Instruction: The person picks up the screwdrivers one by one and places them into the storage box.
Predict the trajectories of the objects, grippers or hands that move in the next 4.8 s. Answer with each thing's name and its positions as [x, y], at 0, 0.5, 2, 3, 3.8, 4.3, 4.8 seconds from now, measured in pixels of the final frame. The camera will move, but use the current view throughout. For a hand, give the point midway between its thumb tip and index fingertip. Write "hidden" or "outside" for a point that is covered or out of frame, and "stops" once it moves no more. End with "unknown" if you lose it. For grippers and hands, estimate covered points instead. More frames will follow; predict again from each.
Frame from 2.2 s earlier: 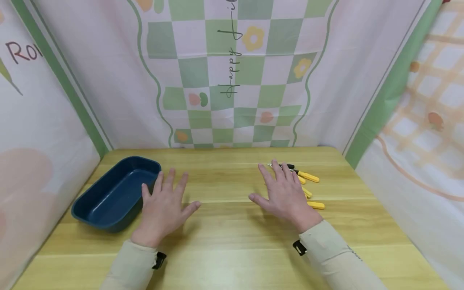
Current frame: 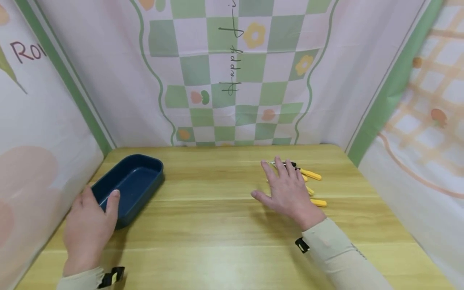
dark blue storage box: [125, 190] [125, 190] [124, 185] [141, 183] [159, 185] [167, 186] [175, 186]
left hand: [109, 189] [94, 203] [110, 200] [121, 196] [136, 193] [144, 191] [152, 190]

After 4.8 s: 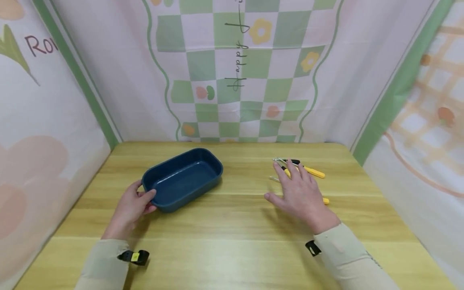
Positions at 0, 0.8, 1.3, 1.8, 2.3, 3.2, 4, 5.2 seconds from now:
dark blue storage box: [182, 180] [192, 181] [194, 183] [197, 184] [198, 184] [200, 185] [203, 187] [212, 190]
black-handled screwdriver: hidden hidden [295, 204] [295, 204] [298, 206] [300, 207] [297, 206] [286, 191]
left hand: [158, 184] [168, 185] [169, 185] [171, 186] [172, 186] [173, 186] [176, 187] [185, 188]
right hand: [280, 178] [288, 182] [297, 189] [301, 196] [305, 203] [311, 209] [311, 209] [298, 196]

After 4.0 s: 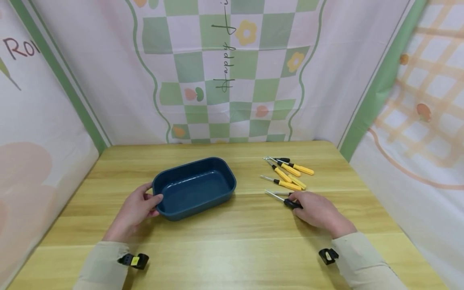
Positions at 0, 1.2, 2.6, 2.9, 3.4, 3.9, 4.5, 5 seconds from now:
dark blue storage box: [194, 188] [204, 191] [222, 195] [225, 197] [230, 198] stops
black-handled screwdriver: [288, 203] [276, 188] [260, 181] [254, 180] [246, 181] [241, 182] [237, 188] [232, 190]
left hand: [167, 189] [176, 190] [194, 190] [196, 190] [201, 191] stops
right hand: [301, 206] [288, 193] [272, 185] [267, 183] [259, 182] [255, 184] [250, 188] [245, 190]

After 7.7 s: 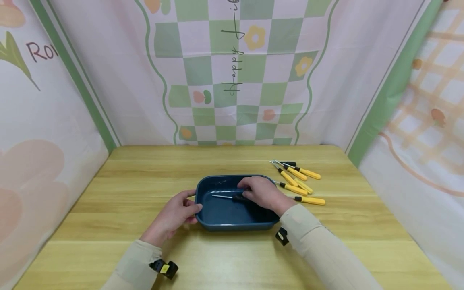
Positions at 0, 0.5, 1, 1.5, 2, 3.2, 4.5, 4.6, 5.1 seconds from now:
right hand: [250, 190] [251, 187] [252, 185] [260, 181] [276, 175] [299, 182] [308, 196] [309, 197] [310, 200]

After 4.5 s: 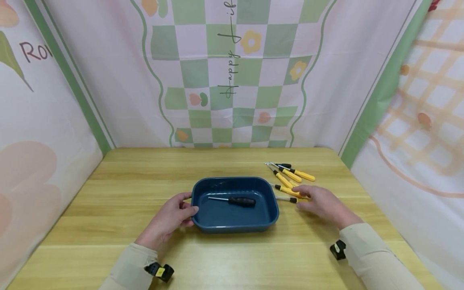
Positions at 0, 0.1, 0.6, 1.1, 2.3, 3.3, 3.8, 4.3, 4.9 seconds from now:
yellow-handled screwdriver: [297, 201] [297, 201] [297, 201] [297, 202] [294, 201] [290, 189] [282, 189] [266, 188] [247, 192]
right hand: [303, 198] [304, 198] [305, 202] [307, 203] [305, 200] [300, 187] [292, 187] [278, 185] [260, 190]

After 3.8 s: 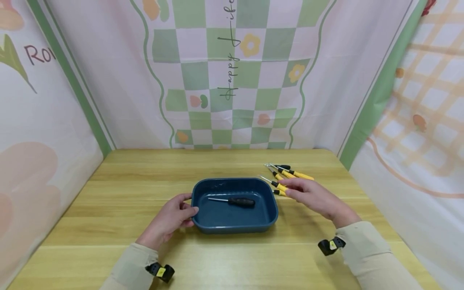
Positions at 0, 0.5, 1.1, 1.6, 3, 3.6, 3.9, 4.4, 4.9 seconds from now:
yellow-handled screwdriver: [281, 188] [266, 186] [248, 191] [240, 196] [238, 208] [238, 208] [238, 208] [238, 213] [238, 213]
right hand: [292, 187] [277, 185] [260, 190] [253, 195] [248, 204] [249, 205] [249, 204] stops

